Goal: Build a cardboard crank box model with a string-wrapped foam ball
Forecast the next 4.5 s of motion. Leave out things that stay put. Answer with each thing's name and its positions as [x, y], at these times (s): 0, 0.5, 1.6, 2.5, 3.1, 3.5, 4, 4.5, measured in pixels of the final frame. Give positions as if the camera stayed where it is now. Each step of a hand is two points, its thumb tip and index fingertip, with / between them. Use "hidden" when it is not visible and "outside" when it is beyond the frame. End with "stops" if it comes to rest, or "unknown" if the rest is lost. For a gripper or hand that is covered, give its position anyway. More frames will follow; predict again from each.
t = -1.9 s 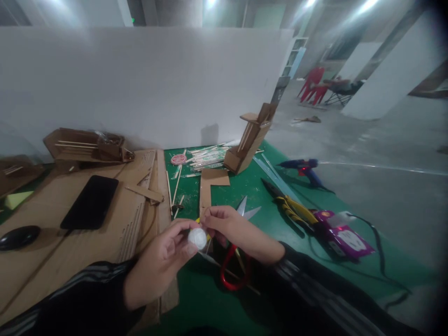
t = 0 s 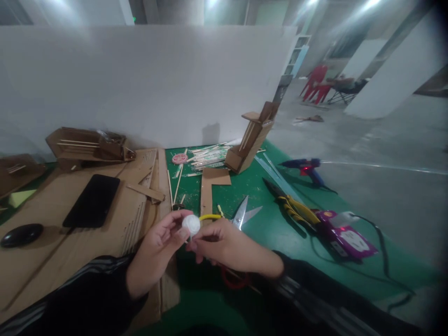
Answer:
white string ball: [191, 225] [200, 241] [191, 227] [198, 239] [190, 225] [177, 215] [185, 221] [181, 214]
left hand: [188, 227]/[191, 214] [198, 240]/[204, 229] [184, 227]/[191, 213] [201, 241]/[200, 232] [189, 225]/[192, 215] [172, 215]/[178, 205] [178, 222]/[185, 208] [178, 215]/[180, 205]
right hand: [191, 246]/[189, 255] [203, 225]/[206, 232] [195, 231]/[198, 237] [198, 220]/[206, 230] [204, 213]/[202, 214] [207, 211]/[207, 225] [194, 232]/[187, 229] [193, 243]/[188, 252]

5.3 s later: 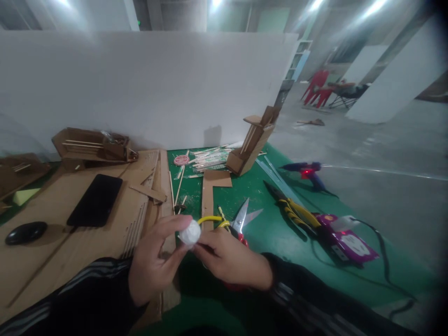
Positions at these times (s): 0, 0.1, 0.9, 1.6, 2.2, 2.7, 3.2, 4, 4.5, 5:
white string ball: [190, 232] [191, 236] [196, 235] [198, 243] [192, 229] [200, 245] [189, 230] [123, 245] [165, 228] [114, 201]
wooden stick wrapped with string: [216, 262] [216, 262] [216, 262] [216, 262] [216, 262] [216, 262] [216, 262] [146, 315] [199, 313] [205, 247]
left hand: [185, 242]/[188, 223] [185, 246]/[191, 233] [192, 244]/[195, 227] [195, 252]/[202, 229] [191, 235]/[190, 222] [195, 253]/[193, 228] [189, 238]/[194, 217] [117, 259]/[126, 231] [161, 234]/[171, 214] [107, 207]/[124, 190]
right hand: [191, 247]/[194, 258] [193, 251]/[196, 261] [211, 242]/[207, 247] [200, 225]/[195, 233] [206, 249]/[206, 255] [199, 231]/[198, 233] [197, 227]/[197, 235] [154, 297]/[152, 312] [186, 290]/[178, 303] [216, 257]/[211, 261]

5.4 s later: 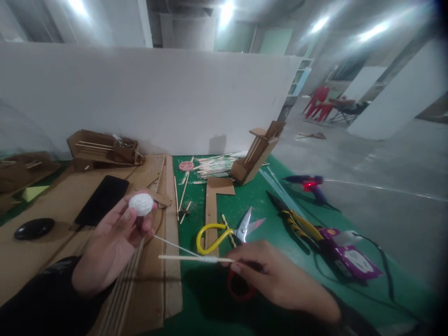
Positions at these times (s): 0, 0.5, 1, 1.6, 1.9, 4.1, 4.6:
white string ball: [141, 204] [167, 293] [193, 293] [192, 281] [192, 283] hidden hidden
wooden stick wrapped with string: [209, 259] [209, 245] [210, 243] [214, 242] [218, 253] [270, 242] [274, 242]
left hand: [139, 208]/[146, 197] [151, 303]/[175, 274] [191, 296]/[204, 252] [192, 291]/[201, 268] [191, 292]/[201, 270] unknown
right hand: [231, 263]/[230, 277] [231, 252]/[226, 262] [232, 250]/[226, 258] [237, 241]/[241, 263] [234, 255]/[238, 258] [291, 248]/[301, 268] [295, 247]/[303, 267]

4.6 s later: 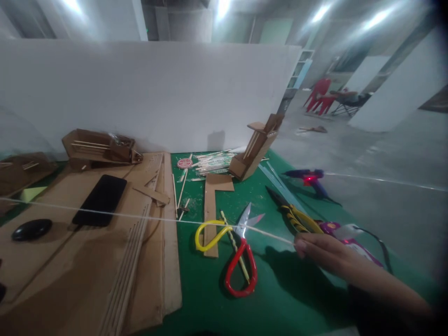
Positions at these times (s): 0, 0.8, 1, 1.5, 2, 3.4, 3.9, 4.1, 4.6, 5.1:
white string ball: hidden [168, 243] [187, 252] [171, 218] [177, 215] [193, 238] [201, 262] [198, 255] [195, 246] [201, 263]
wooden stick wrapped with string: [273, 237] [258, 210] stops
right hand: [294, 242]/[301, 261] [239, 224]/[230, 211] [195, 253]/[184, 228] [218, 242]/[203, 213] [187, 255]/[189, 270] [204, 263]/[201, 268] [201, 237]/[198, 241] [198, 237]/[196, 243] [219, 267]/[213, 272] [194, 246]/[194, 247]

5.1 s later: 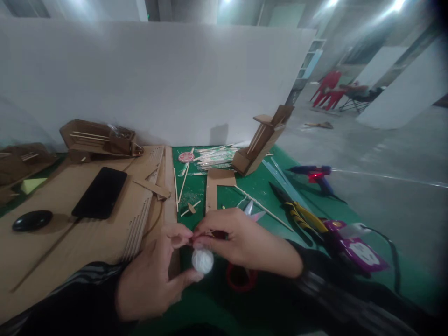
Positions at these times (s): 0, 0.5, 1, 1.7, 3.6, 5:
white string ball: [202, 260] [199, 248] [197, 244] [199, 251] [194, 238] [192, 237]
left hand: [193, 267]/[187, 235] [196, 256]/[205, 237] [195, 253]/[195, 235] [195, 260]/[207, 237] [191, 244]/[197, 226] [190, 246]/[196, 225]
right hand: [195, 244]/[195, 244] [199, 242]/[200, 252] [224, 271]/[219, 276] [200, 234]/[197, 241] [202, 254]/[201, 260] [207, 253]/[203, 255]

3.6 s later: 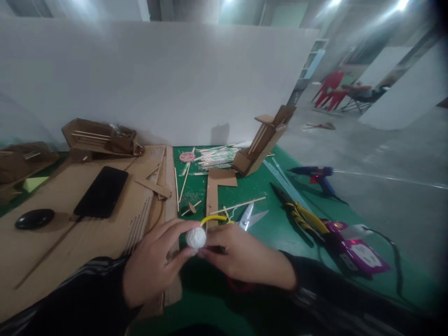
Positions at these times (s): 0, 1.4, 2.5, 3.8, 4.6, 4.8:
wooden stick wrapped with string: [237, 206] [237, 206] [237, 206] [217, 254] [220, 245] [219, 249]
right hand: [203, 254]/[203, 260] [208, 253]/[204, 255] [200, 242]/[201, 252] [201, 224]/[199, 230] [198, 223]/[196, 226] [198, 223]/[195, 226]

